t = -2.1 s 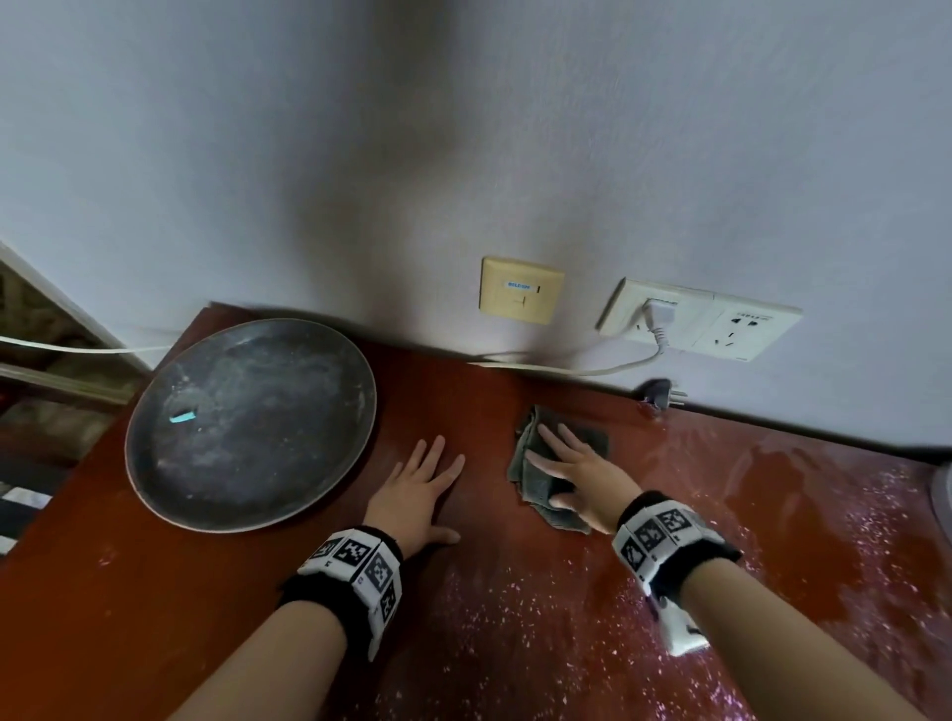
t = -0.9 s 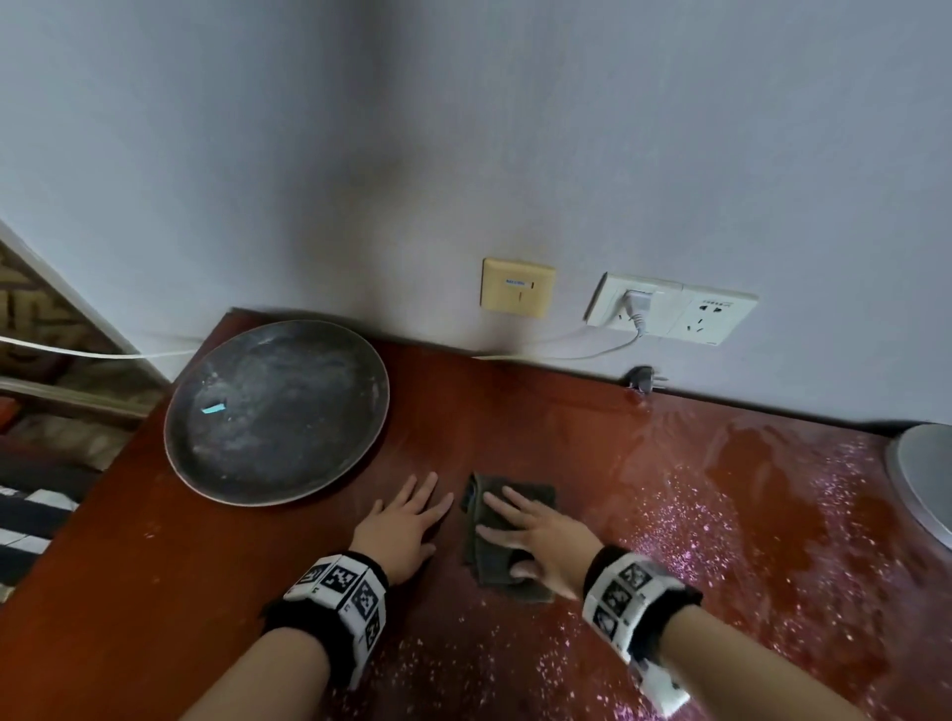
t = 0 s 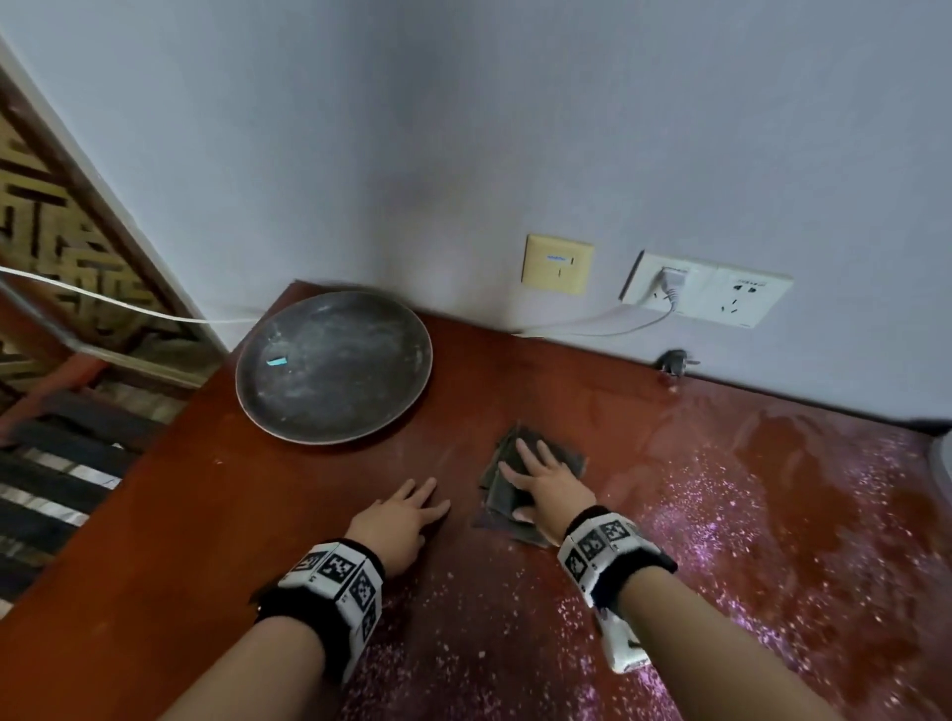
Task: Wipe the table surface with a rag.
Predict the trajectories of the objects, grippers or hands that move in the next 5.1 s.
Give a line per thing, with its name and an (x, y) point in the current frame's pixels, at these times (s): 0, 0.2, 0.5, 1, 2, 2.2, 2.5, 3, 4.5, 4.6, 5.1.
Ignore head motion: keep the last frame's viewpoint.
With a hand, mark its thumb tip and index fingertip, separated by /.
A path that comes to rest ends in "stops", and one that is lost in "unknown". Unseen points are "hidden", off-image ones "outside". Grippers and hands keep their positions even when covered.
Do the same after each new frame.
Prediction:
dark grey-green rag: (527, 485) (483, 520) (421, 545) (365, 555) (290, 604) (303, 593) (269, 629) (224, 682) outside (308, 708) outside
left hand: (417, 529)/(451, 498) (392, 536)/(424, 498) (338, 588)/(371, 515) (246, 583)/(296, 510) (312, 597)/(349, 543) (333, 591)/(363, 534) (280, 658)/(315, 591) (236, 718)/(289, 641) outside/(343, 710) outside/(365, 661) outside
right hand: (515, 511)/(494, 461) (485, 544)/(452, 496) (414, 580)/(387, 522) (385, 585)/(334, 545) (377, 623)/(368, 531) (414, 688)/(409, 568) (418, 690)/(408, 563) (409, 716)/(407, 582) stops

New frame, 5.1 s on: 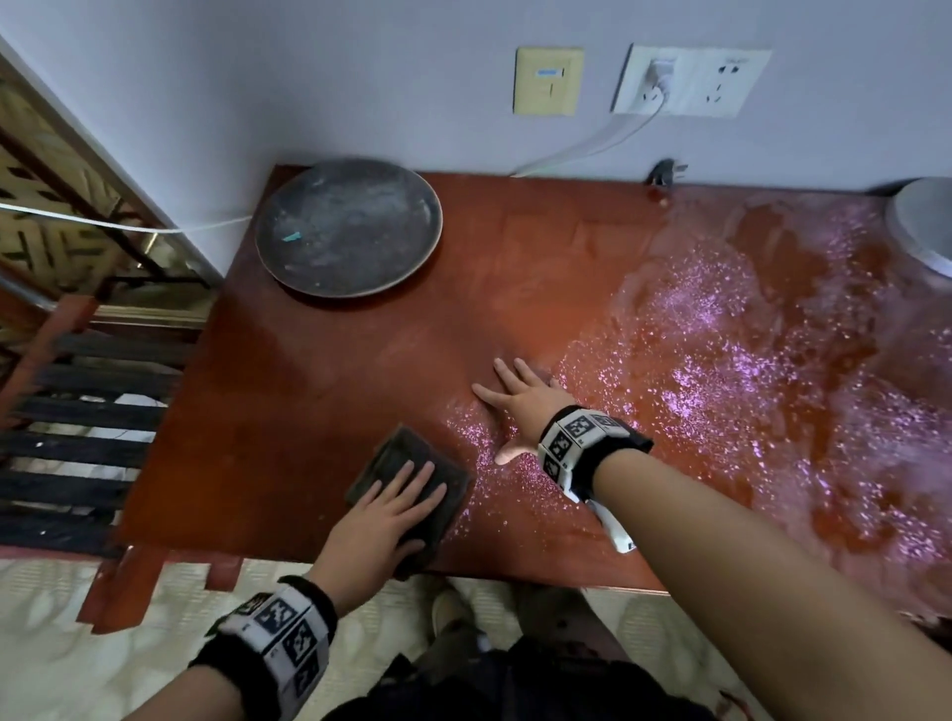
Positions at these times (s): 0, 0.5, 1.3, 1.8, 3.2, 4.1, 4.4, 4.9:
dark grey-green rag: (408, 495) (421, 492) (414, 485) (415, 488) (477, 383) (547, 429) (532, 434) (511, 525)
left hand: (426, 532)/(447, 475) (438, 552)/(458, 478) (434, 529)/(447, 458) (438, 514)/(449, 472) (497, 403)/(500, 348) (562, 426)/(569, 398) (456, 407)/(465, 363) (464, 481)/(479, 396)
right hand: (501, 466)/(472, 382) (498, 465)/(475, 382) (542, 438)/(508, 367) (557, 445)/(515, 373) (595, 414)/(558, 360) (565, 402)/(539, 370) (519, 432)/(508, 383) (519, 597)/(488, 526)

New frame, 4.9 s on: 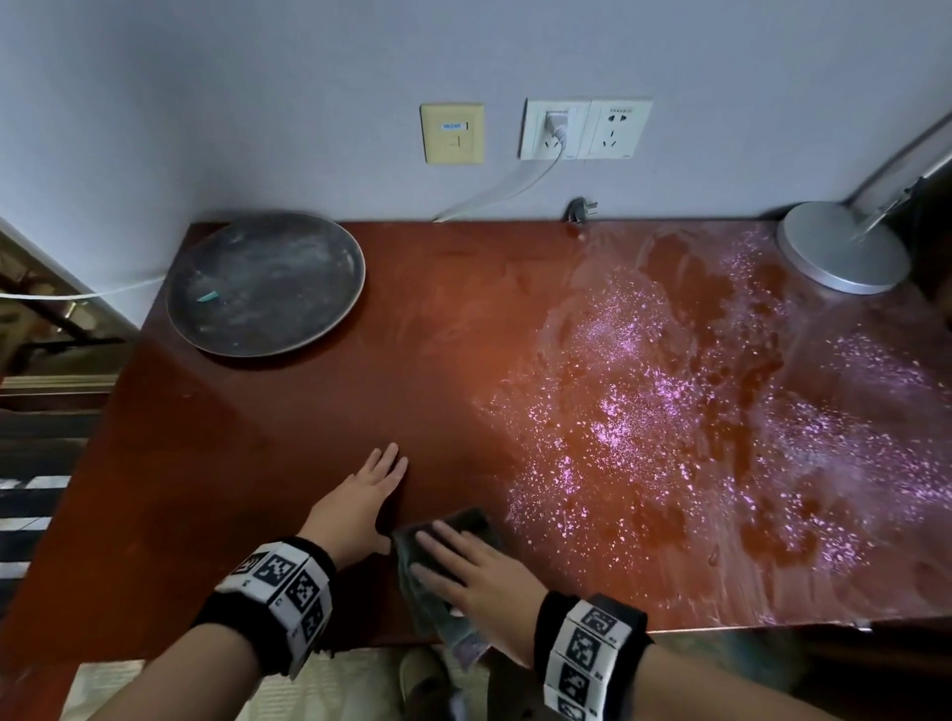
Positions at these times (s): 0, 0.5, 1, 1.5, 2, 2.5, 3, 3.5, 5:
dark grey-green rag: (451, 580) (487, 568) (558, 543) (545, 559) (526, 523) (517, 492) (507, 414) (564, 336) (599, 254)
left hand: (397, 540)/(409, 447) (393, 550)/(406, 450) (393, 548)/(407, 448) (397, 543)/(418, 429) (442, 474)/(423, 383) (435, 470)/(425, 387) (422, 430)/(424, 365) (447, 369)/(448, 316) (519, 320)/(513, 251)
right hand: (462, 660)/(428, 584) (497, 628)/(463, 558) (547, 587)/(527, 524) (538, 585)/(515, 552) (541, 568)/(509, 536) (522, 494)/(480, 471) (509, 417)/(476, 385) (559, 343)/(531, 301) (605, 262)/(590, 225)

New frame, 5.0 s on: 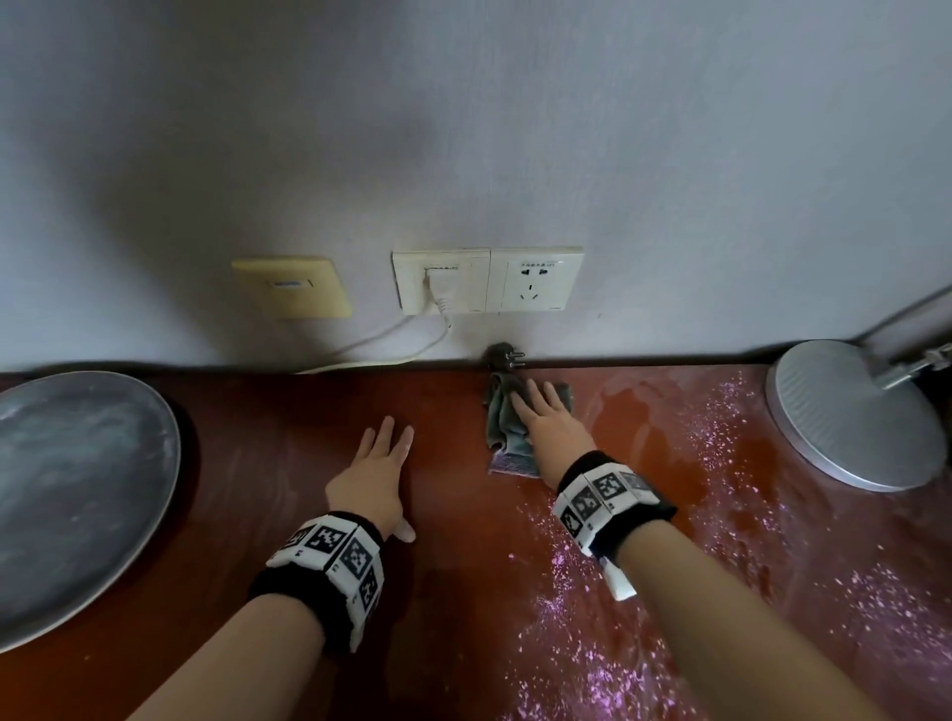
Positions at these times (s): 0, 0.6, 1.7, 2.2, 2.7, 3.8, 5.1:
dark grey-green rag: (525, 424) (503, 433) (613, 393) (605, 413) (562, 484) (566, 469) (562, 520)
left hand: (405, 537)/(406, 421) (405, 535)/(407, 418) (406, 535)/(407, 416) (404, 537)/(406, 417) (407, 542)/(409, 429) (423, 603)/(420, 487) (414, 690)/(419, 560)
right hand: (532, 438)/(514, 381) (499, 463)/(486, 397) (627, 392)/(590, 362) (617, 415)/(574, 378) (580, 508)/(528, 458) (563, 496)/(536, 434) (570, 546)/(522, 485)

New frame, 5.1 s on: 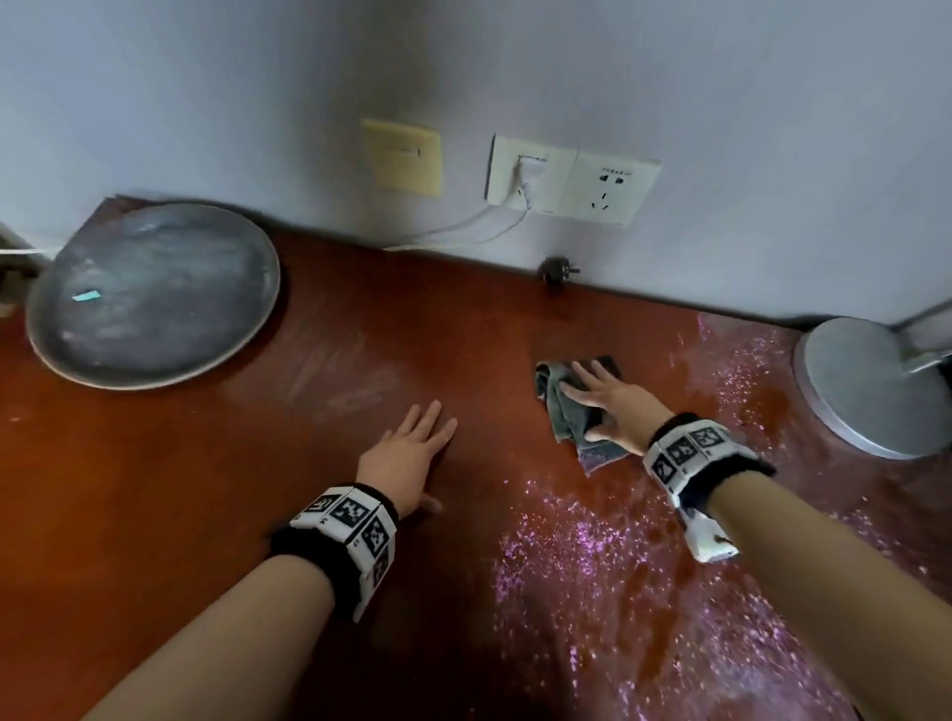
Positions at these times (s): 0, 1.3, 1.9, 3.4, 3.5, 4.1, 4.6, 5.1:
dark grey-green rag: (583, 412) (569, 449) (580, 466) (375, 586) (424, 562) (258, 644) (511, 605) (498, 651)
left hand: (435, 505)/(456, 412) (398, 635)/(419, 509) (394, 653)/(408, 537) (197, 677)/(261, 576) (180, 676)/(237, 575) (140, 707)/(157, 607) (281, 664)/(307, 572) (247, 668)/(314, 580)
right hand: (585, 434)/(554, 377) (569, 473)/(544, 412) (565, 490)/(555, 427) (400, 606)/(360, 547) (455, 569)/(412, 510) (260, 663)/(249, 597) (533, 617)/(496, 548) (496, 662)/(483, 584)

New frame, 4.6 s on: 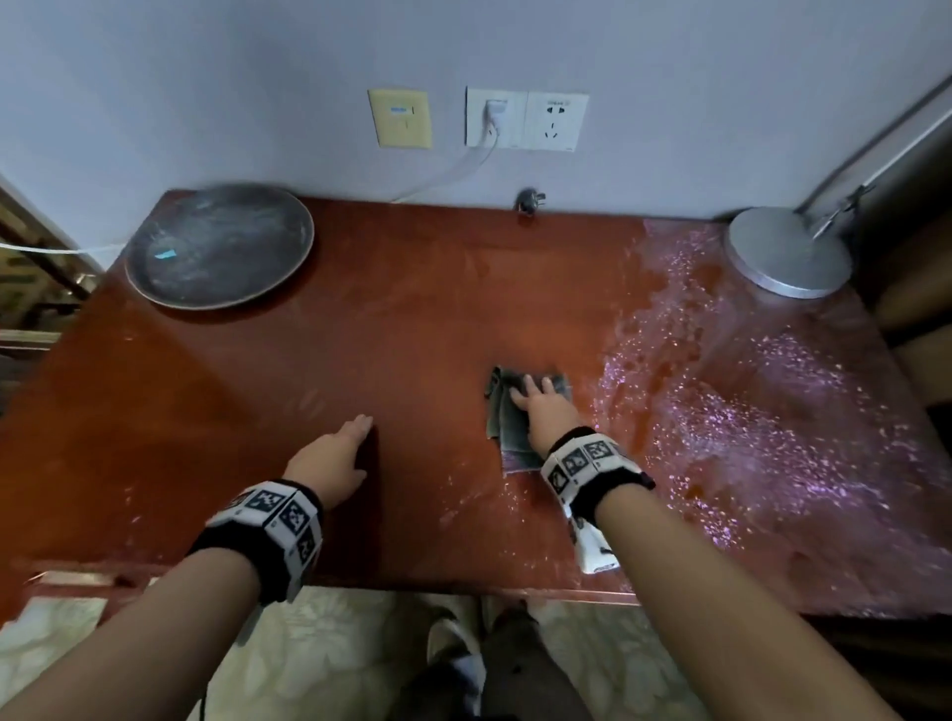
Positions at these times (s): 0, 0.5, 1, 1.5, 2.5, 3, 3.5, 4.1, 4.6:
dark grey-green rag: (525, 416) (519, 445) (585, 473) (606, 525) (621, 524) (617, 481) (593, 437) (602, 375) (614, 344)
left hand: (359, 466)/(369, 406) (336, 468)/(375, 416) (377, 451)/(424, 407) (397, 461)/(427, 414) (468, 440)/(463, 391) (528, 394)/(518, 333) (505, 398)/(493, 340) (551, 349)/(544, 290) (577, 321)/(571, 264)
right hand: (542, 417)/(508, 382) (519, 449)/(502, 402) (588, 485)/(570, 425) (616, 539)/(594, 471) (639, 541)/(597, 477) (638, 491)/(586, 458) (615, 442)/(565, 416) (623, 380)/(578, 348) (629, 354)/(592, 318)

